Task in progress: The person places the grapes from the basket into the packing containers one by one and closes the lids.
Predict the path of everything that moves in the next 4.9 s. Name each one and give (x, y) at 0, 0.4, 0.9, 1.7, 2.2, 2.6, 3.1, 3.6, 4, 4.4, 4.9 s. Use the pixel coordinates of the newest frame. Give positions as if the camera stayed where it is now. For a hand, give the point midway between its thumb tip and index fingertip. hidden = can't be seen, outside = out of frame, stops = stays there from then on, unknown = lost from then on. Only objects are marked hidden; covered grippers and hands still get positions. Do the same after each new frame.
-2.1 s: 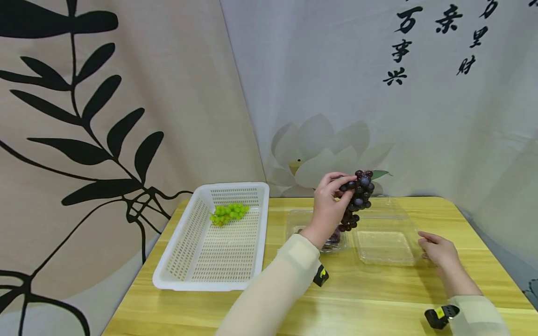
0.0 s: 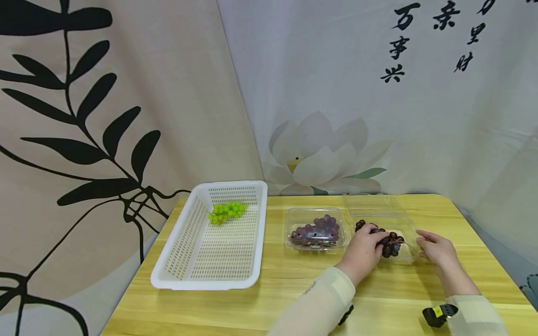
left hand: (382, 239) (386, 242) (393, 261) (399, 263) (394, 259) (380, 242) (349, 222) (305, 200) (267, 190) (239, 187) (226, 195)

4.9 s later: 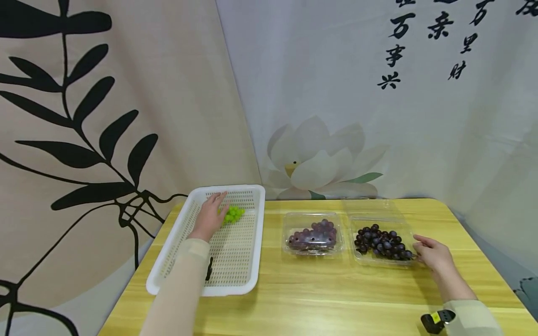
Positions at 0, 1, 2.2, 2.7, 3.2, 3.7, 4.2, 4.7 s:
bunch of green grapes: (233, 215) (229, 214) (234, 219) (234, 206) (243, 196) (263, 191) (288, 198) (301, 192)
left hand: (223, 199) (220, 219) (225, 218) (226, 207) (234, 196) (252, 193) (276, 199) (291, 195)

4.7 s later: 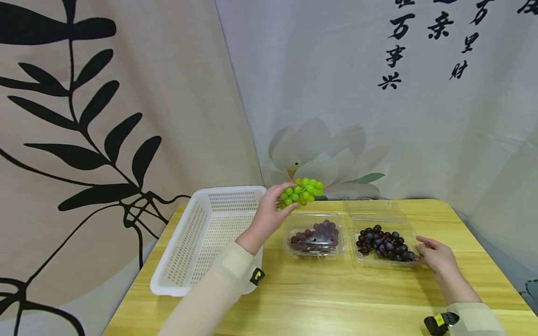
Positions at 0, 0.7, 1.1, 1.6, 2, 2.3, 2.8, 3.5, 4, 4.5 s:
bunch of green grapes: (300, 192) (337, 195) (349, 206) (361, 220) (367, 226) (370, 229) (374, 234) (376, 234) (377, 239) (377, 239)
left hand: (292, 195) (329, 198) (344, 207) (358, 219) (366, 225) (367, 228) (367, 236) (372, 241) (362, 246) (358, 250)

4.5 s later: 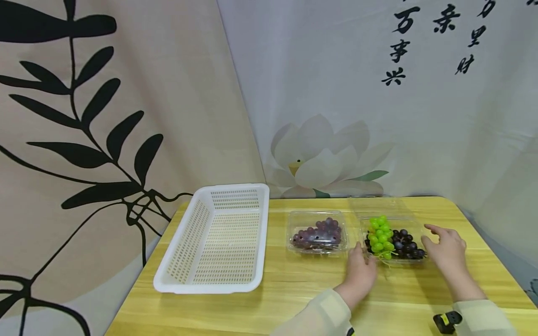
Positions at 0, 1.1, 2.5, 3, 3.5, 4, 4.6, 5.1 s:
bunch of dark purple grapes: (400, 245) (400, 245) (400, 245) (400, 245) (400, 245) (400, 245) (381, 241) (380, 239)
bunch of green grapes: (381, 237) (377, 232) (392, 221) (396, 224) (399, 225) (396, 225) (407, 224) (407, 224)
right hand: (416, 230) (371, 234) (386, 225) (390, 221) (398, 220) (391, 234) (381, 245) (380, 237)

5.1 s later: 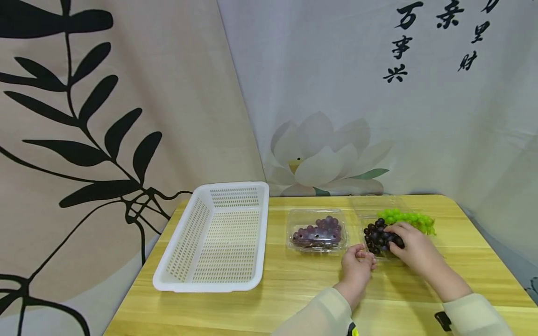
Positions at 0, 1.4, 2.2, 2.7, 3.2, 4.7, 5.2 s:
bunch of green grapes: (408, 221) hidden (394, 228) (400, 233) (397, 228) (406, 236) (406, 236)

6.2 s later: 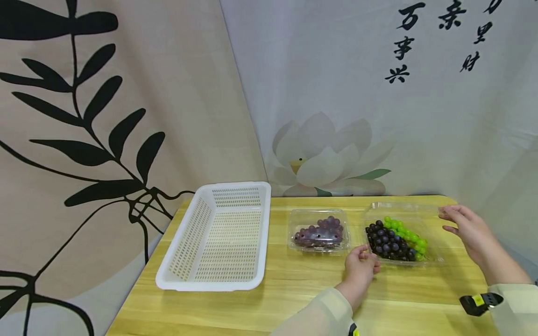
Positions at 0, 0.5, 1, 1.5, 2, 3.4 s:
right hand: (434, 210) (435, 234) (432, 259) (432, 263) (432, 264) unknown

